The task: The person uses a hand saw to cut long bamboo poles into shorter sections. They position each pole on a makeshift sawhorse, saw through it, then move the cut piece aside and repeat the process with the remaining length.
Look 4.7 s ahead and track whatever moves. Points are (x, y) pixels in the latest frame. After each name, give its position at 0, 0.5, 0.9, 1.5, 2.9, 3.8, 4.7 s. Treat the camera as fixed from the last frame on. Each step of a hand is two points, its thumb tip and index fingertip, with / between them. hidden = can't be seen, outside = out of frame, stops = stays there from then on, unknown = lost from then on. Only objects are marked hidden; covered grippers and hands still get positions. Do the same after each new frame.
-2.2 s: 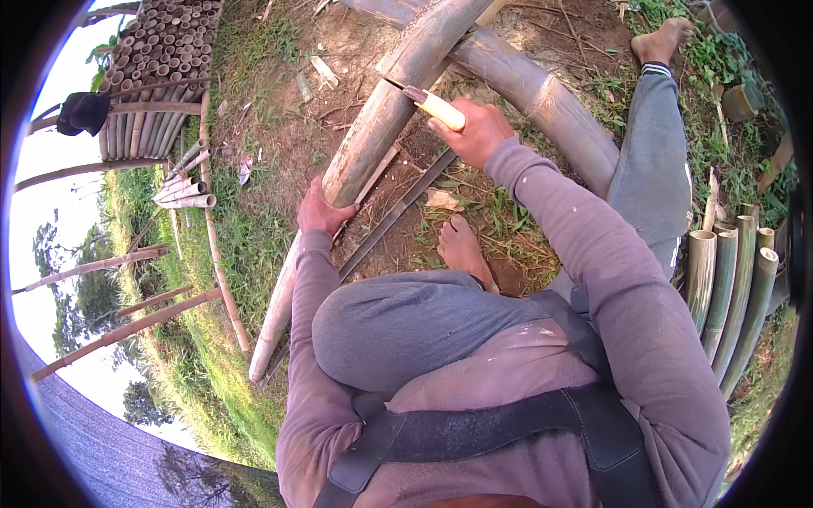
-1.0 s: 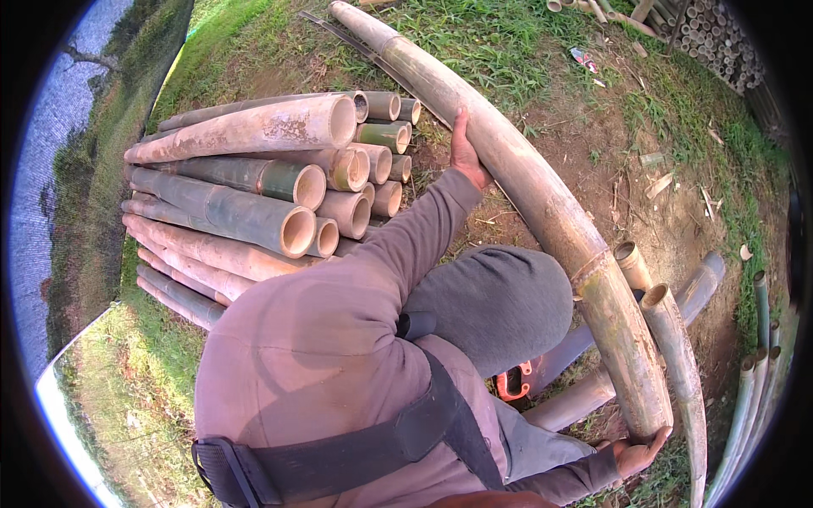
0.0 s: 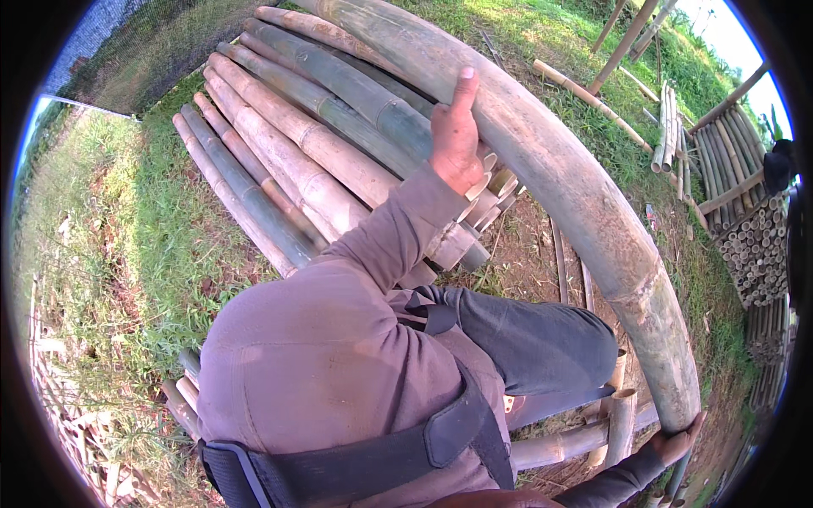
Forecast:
thick pale bamboo pole section: (540, 152) (328, 136) (315, 149) (321, 204) hidden hidden hidden
long pale bamboo pole with greenish end: (619, 438) (619, 438) (619, 438) (619, 438) (617, 498) (637, 342) (601, 359)
hand saw with orange handle: (533, 406) hidden hidden hidden (554, 414) (562, 402) (562, 402)
short bamboo offcut: (616, 372) hidden hidden hidden hidden (616, 404) hidden
left hand: (463, 69)/(483, 75) (293, 103)/(275, 117) (248, 149)/(238, 161) (290, 181)/(265, 189) (602, 401)/(633, 404) (621, 159)/(638, 150) (600, 349)/(629, 349)
right hand: (703, 421)/(699, 410) (463, 252)/(461, 240) (430, 275)/(433, 256) (642, 379)/(648, 371) (531, 411)/(527, 411) (628, 422)/(619, 422) (595, 505)/(574, 499)

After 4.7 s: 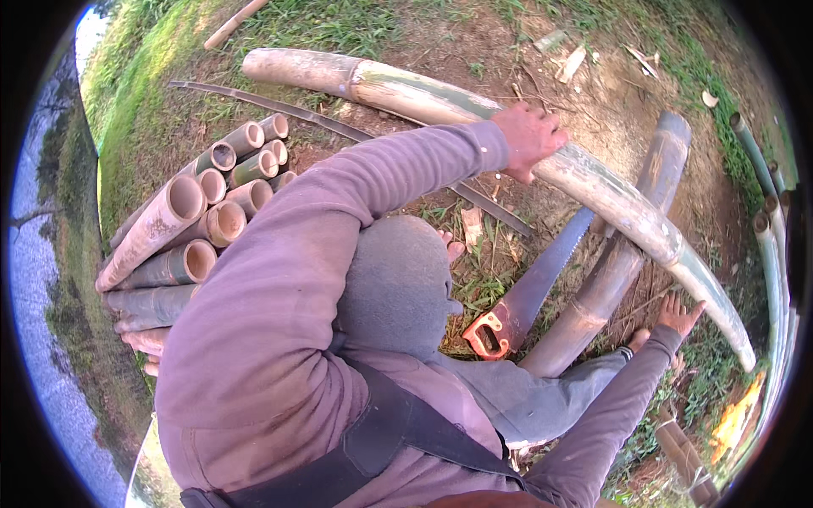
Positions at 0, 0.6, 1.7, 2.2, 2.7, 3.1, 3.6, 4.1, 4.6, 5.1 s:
long pale bamboo pole with greenish end: (553, 163) (474, 99) (415, 94) (415, 94) (415, 94) (415, 94) (415, 94) (415, 94) (487, 131) (414, 98)
long thin bamboo strip: (368, 140) (368, 140) (387, 146) (366, 144) (358, 133) (359, 123) (358, 111) (419, 113) (456, 106) (388, 79)
left hand: (525, 176)/(561, 133) (363, 88)/(391, 41) (387, 134)/(344, 131) (366, 147)/(362, 134) (365, 139)/(359, 124) (354, 125)/(349, 110) (349, 108)/(345, 95) (345, 89)/(346, 84) (458, 123)/(464, 100) (470, 124)/(475, 103)
right hand: (706, 303)/(683, 299) (674, 243)/(651, 219) (494, 255)/(504, 229) (501, 247)/(520, 223) (518, 239)/(525, 214) (507, 223)/(513, 196) (499, 205)/(505, 178) (517, 171)/(522, 151) (527, 155)/(531, 133) (485, 333)/(512, 316)

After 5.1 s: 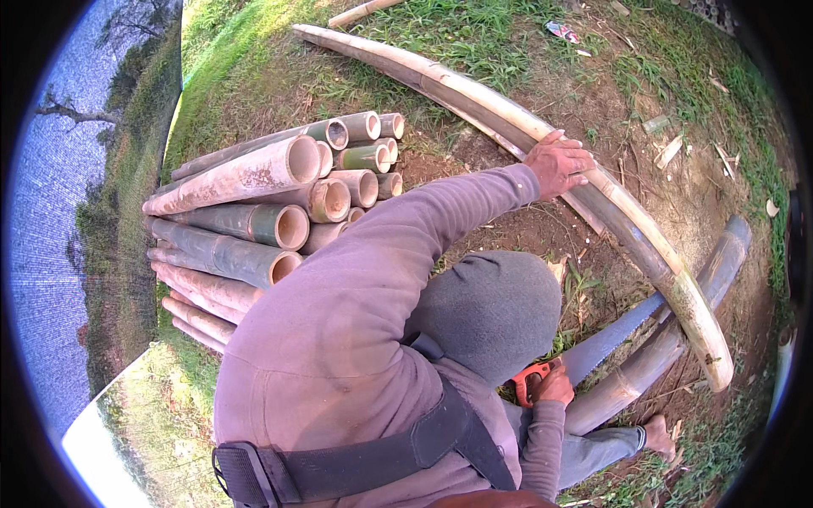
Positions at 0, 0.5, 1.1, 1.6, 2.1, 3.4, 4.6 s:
long pale bamboo pole with greenish end: (540, 146) (596, 187) (601, 191) (594, 186) (596, 190) (610, 192) (620, 212)
hand saw with orange handle: (582, 358) (581, 353) (568, 444) (639, 365) (660, 327) (673, 347) (657, 379)
long thin bamboo strip: (521, 119) (655, 214) (631, 222) (633, 222) (641, 232) (621, 276) (621, 276)
left hand: (583, 186)/(592, 169) (577, 173)/(589, 156) (573, 166)/(585, 151) (577, 167)/(589, 152) (578, 170)/(591, 154) (581, 195)/(621, 167) (629, 256)/(659, 224)
right hand: (529, 382)/(558, 372) (513, 380)/(517, 379) (524, 487)/(537, 482) (595, 397)/(609, 399) (622, 359)/(628, 362) (636, 385)/(656, 384) (619, 421)/(637, 419)

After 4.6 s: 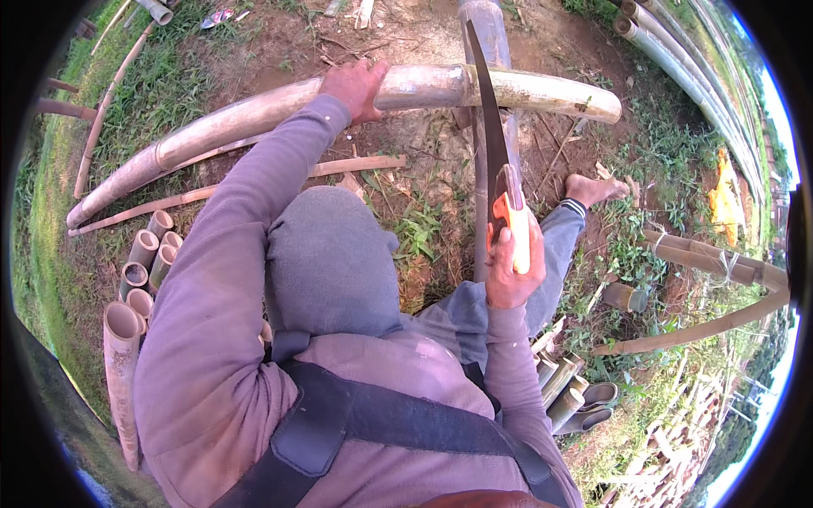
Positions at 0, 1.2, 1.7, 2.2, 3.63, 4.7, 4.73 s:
hand saw with orange handle: (498, 165) (495, 183) (498, 141) (494, 101) (500, 168) (494, 87) (491, 86)
right hand: (504, 229)/(523, 209) (498, 245)/(514, 224) (505, 192)/(521, 174) (502, 150)/(516, 136) (508, 229)/(522, 209) (505, 137)/(511, 139) (505, 144)/(510, 146)

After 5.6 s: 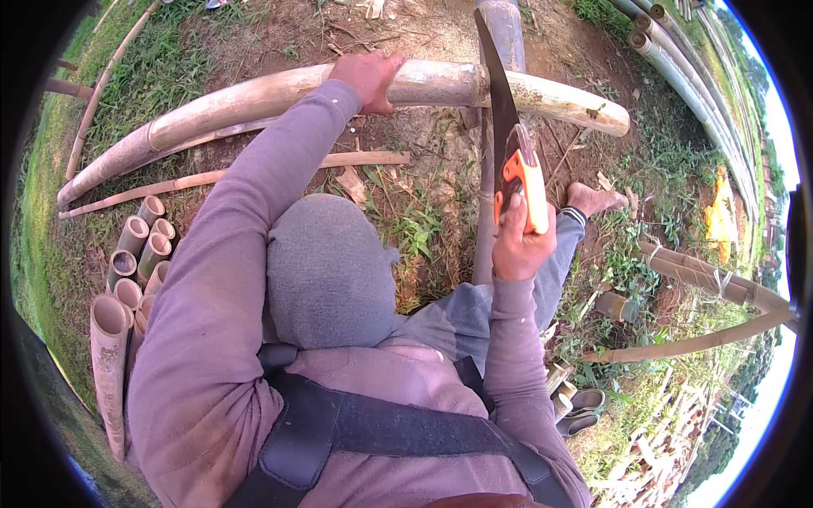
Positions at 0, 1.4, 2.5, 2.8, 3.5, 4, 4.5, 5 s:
hand saw with orange handle: (511, 133) (507, 91) (500, 100) (504, 101) (502, 83) (508, 85) (502, 82) (510, 191)
right hand: (513, 198)/(518, 201) (515, 145)/(518, 148) (499, 161)/(506, 162) (507, 160)/(514, 159) (514, 107)/(522, 104) (526, 126)/(529, 118) (508, 119)/(525, 105) (511, 248)/(534, 226)

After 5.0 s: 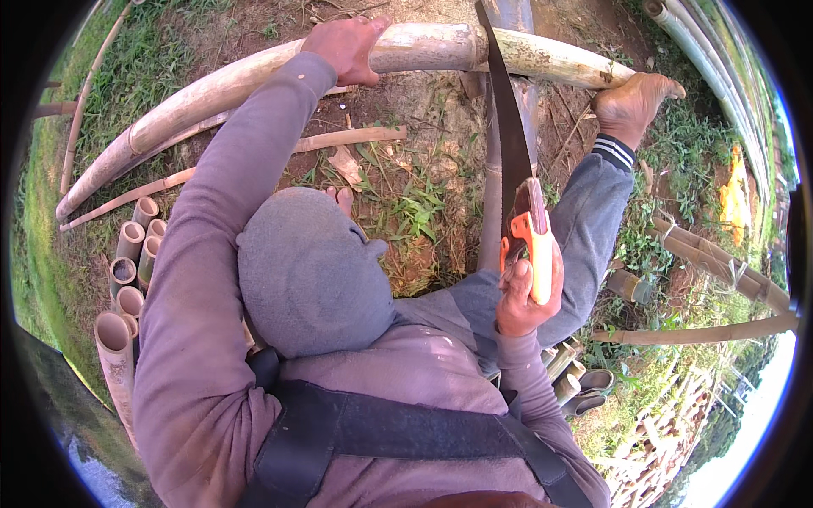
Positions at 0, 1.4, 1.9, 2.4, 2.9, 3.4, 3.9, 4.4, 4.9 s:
hand saw with orange handle: (518, 171) (513, 72) (516, 58) (512, 55) (508, 83) (506, 151) (507, 182) (508, 142) (511, 79)
right hand: (519, 237)/(546, 211) (501, 146)/(510, 148) (506, 115)/(514, 120) (513, 116)/(522, 115) (506, 155)/(515, 154) (503, 206)/(510, 206) (502, 223)/(510, 226) (510, 191)/(515, 198) (511, 149)/(518, 151)

